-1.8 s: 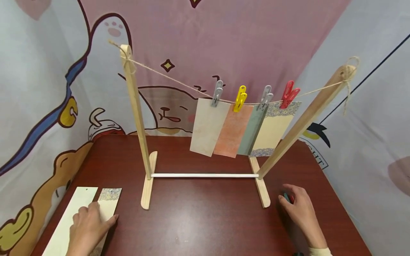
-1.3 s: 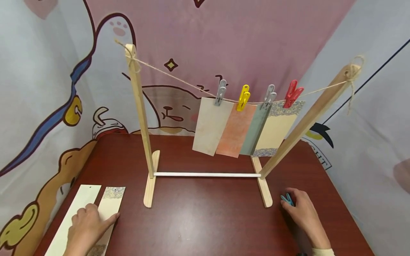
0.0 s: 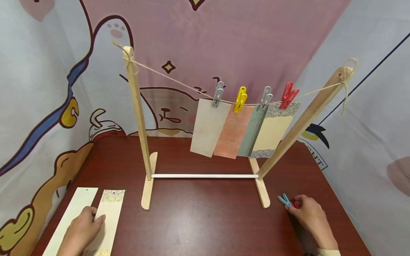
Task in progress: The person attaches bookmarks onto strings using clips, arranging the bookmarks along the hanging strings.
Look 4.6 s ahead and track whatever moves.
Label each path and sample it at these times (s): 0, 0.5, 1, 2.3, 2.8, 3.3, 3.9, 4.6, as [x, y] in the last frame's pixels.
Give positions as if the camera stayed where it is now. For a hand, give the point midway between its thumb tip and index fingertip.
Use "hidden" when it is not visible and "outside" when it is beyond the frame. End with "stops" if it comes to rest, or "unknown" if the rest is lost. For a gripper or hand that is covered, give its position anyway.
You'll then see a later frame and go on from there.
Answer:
cream bookmark with patterned ends: [108, 223] [109, 223] [108, 222] [126, 197] [136, 188] [144, 182] [158, 169] [165, 159]
red plastic clip: [295, 203] [294, 205] [294, 204] [290, 180] [278, 169] [269, 158] [245, 149] [234, 141]
left hand: [102, 216] [104, 215] [104, 210] [119, 189] [129, 182] [137, 176] [152, 164] [158, 155]
right hand: [296, 204] [298, 205] [298, 206] [295, 178] [286, 166] [277, 155] [253, 148] [241, 137]

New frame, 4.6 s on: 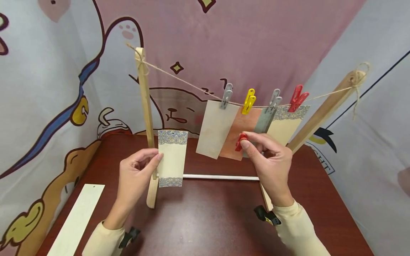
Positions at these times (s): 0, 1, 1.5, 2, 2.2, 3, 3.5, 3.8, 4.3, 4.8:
cream bookmark with patterned ends: [172, 159] [179, 146] [184, 137] [187, 132] [189, 130] [190, 125] stops
red plastic clip: [241, 142] [224, 120] [215, 104] [208, 93] [208, 86] [199, 82] [197, 88] stops
left hand: [165, 154] [171, 142] [176, 133] [180, 128] [181, 126] [182, 120] [186, 121] [186, 122] [186, 124] [179, 134]
right hand: [249, 138] [231, 114] [222, 99] [215, 85] [214, 78] [202, 72] [196, 79] [195, 83] [196, 87] [200, 103]

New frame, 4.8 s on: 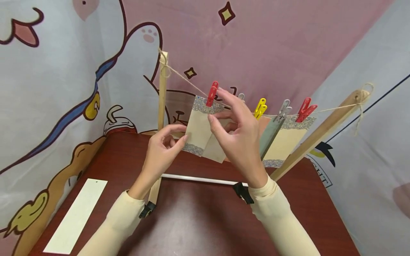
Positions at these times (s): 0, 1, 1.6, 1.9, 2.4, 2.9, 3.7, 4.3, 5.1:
plain pale green bookmark: [77, 215] [77, 215] [77, 215] [77, 215] [77, 215] [77, 215] [77, 215] [77, 215] [90, 202]
left hand: [191, 133] [169, 155] [153, 168] [148, 175] [142, 185] [134, 190] [114, 194] [104, 201] [92, 209]
right hand: [218, 103] [230, 133] [237, 144] [247, 151] [259, 159] [265, 169] [274, 185] [280, 190] [286, 201]

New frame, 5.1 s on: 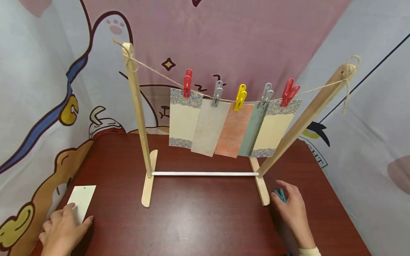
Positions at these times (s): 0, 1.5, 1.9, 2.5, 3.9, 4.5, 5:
plain pale green bookmark: [74, 210] hidden [77, 220] [81, 216] [107, 189] [117, 181] [120, 169]
light blue plastic clip: [280, 196] [279, 195] [277, 194] [279, 193] [271, 184] [259, 175] [243, 168]
right hand: [280, 188] [286, 194] [281, 194] [279, 193] [276, 177] [268, 167] [254, 161]

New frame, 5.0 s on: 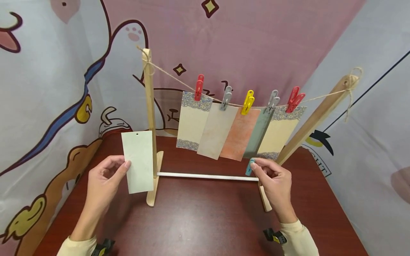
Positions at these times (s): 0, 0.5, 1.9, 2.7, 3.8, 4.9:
plain pale green bookmark: [139, 161] [146, 153] [166, 133] [168, 124] [172, 115] [172, 115]
light blue plastic clip: [250, 167] [238, 157] [205, 110] [194, 76] [177, 65] [171, 73]
left hand: [133, 162] [138, 153] [158, 132] [160, 123] [164, 113] [165, 113]
right hand: [258, 164] [244, 153] [213, 104] [202, 67] [182, 54] [176, 65]

